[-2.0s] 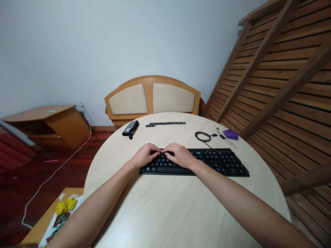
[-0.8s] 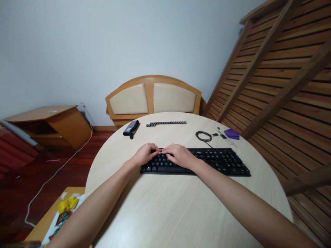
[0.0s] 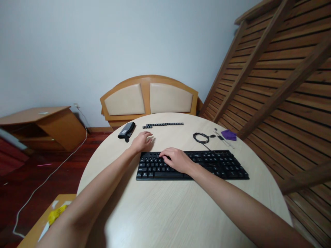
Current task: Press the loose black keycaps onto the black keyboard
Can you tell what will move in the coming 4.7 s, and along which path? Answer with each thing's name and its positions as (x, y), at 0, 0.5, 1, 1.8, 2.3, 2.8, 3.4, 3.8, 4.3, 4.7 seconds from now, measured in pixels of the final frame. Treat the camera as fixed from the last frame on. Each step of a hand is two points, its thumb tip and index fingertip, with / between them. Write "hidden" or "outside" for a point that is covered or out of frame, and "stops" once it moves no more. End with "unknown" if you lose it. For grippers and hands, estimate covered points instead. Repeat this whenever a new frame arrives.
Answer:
black keycap: (151, 127) (152, 127) (153, 131) (153, 153) (154, 155) stops
left hand: (152, 139)/(153, 136) (150, 131)/(152, 125) (152, 133)/(154, 133) (154, 154)/(157, 153) (154, 156)/(156, 155) (153, 157)/(156, 157) stops

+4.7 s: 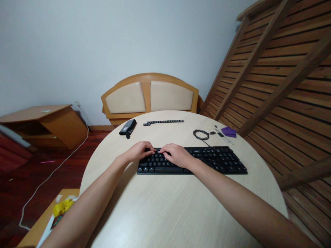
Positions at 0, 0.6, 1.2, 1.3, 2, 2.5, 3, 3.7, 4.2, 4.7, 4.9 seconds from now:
black keycap: (149, 125) (149, 125) (149, 125) (149, 125) (152, 124) (151, 132) (152, 143) (151, 151) stops
left hand: (155, 152)/(155, 154) (154, 153)/(154, 155) (151, 137)/(152, 134) (150, 135)/(152, 130) (151, 129)/(152, 125) (150, 133)/(152, 133) (152, 144)/(153, 143) (150, 152)/(152, 152) (151, 153)/(154, 154) (152, 153)/(152, 153) (152, 153)/(151, 153)

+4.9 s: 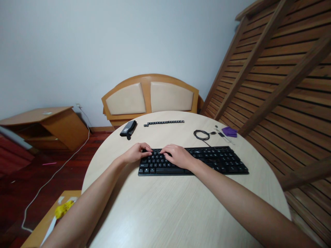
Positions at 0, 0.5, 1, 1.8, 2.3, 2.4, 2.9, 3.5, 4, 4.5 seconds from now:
black keycap: (145, 125) (145, 125) (145, 125) (145, 125) (145, 126) (146, 125) (143, 133) (143, 149) (143, 152) (143, 152)
left hand: (153, 154)/(151, 154) (153, 154)/(152, 154) (152, 155)/(151, 155) (147, 135)/(148, 132) (144, 129)/(146, 124) (145, 128)/(146, 125) (142, 134)/(143, 133) (145, 150)/(145, 150) (142, 155)/(144, 154) (143, 156)/(144, 155)

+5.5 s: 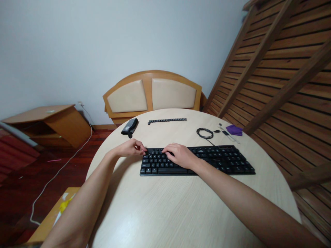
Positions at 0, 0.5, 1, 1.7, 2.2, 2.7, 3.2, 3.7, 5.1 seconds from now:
black keycap: (149, 123) (149, 123) (149, 123) (149, 123) (149, 123) (148, 123) (150, 128) (151, 139) (150, 151)
left hand: (145, 154)/(145, 154) (146, 155)/(146, 154) (147, 153)/(146, 154) (147, 155)/(143, 155) (150, 137)/(146, 138) (149, 127)/(148, 120) (149, 129)/(149, 128) (152, 140)/(151, 139) (149, 154)/(150, 154)
right hand: (167, 153)/(163, 154) (167, 153)/(163, 154) (167, 153)/(162, 154) (171, 168)/(166, 151) (175, 174)/(169, 151) (175, 175)/(169, 150) (175, 175)/(169, 150) (176, 174)/(170, 153) (177, 172)/(170, 154)

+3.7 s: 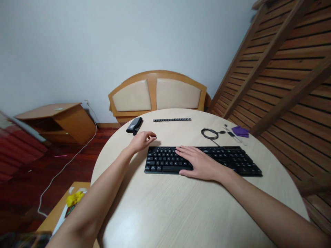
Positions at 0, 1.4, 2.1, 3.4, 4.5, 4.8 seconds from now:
black keyboard: (201, 160) (201, 160) (201, 160) (201, 160) (181, 157) (175, 156)
black keycap: (155, 138) (154, 149) (154, 150) (155, 150) hidden hidden
left hand: (156, 138)/(155, 138) (153, 153)/(154, 152) (155, 153)/(154, 152) (155, 153)/(153, 152) (144, 145)/(143, 145) (175, 153)/(174, 142)
right hand: (180, 173)/(174, 152) (181, 171)/(174, 153) (180, 171)/(174, 153) (180, 170)/(174, 152) (189, 169)/(182, 148) (188, 162)/(182, 148)

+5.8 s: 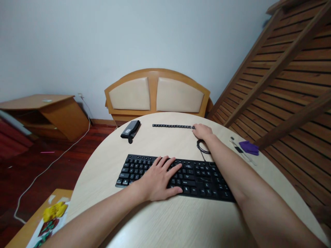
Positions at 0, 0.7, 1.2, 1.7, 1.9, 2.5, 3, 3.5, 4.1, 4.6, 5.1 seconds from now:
black keycap: (194, 127) (204, 154) (205, 163) (204, 164) stops
right hand: (193, 130)/(193, 127) (205, 153)/(200, 151) (204, 161)/(200, 158) (204, 163)/(200, 159) (204, 163)/(199, 159) (204, 163)/(198, 161) stops

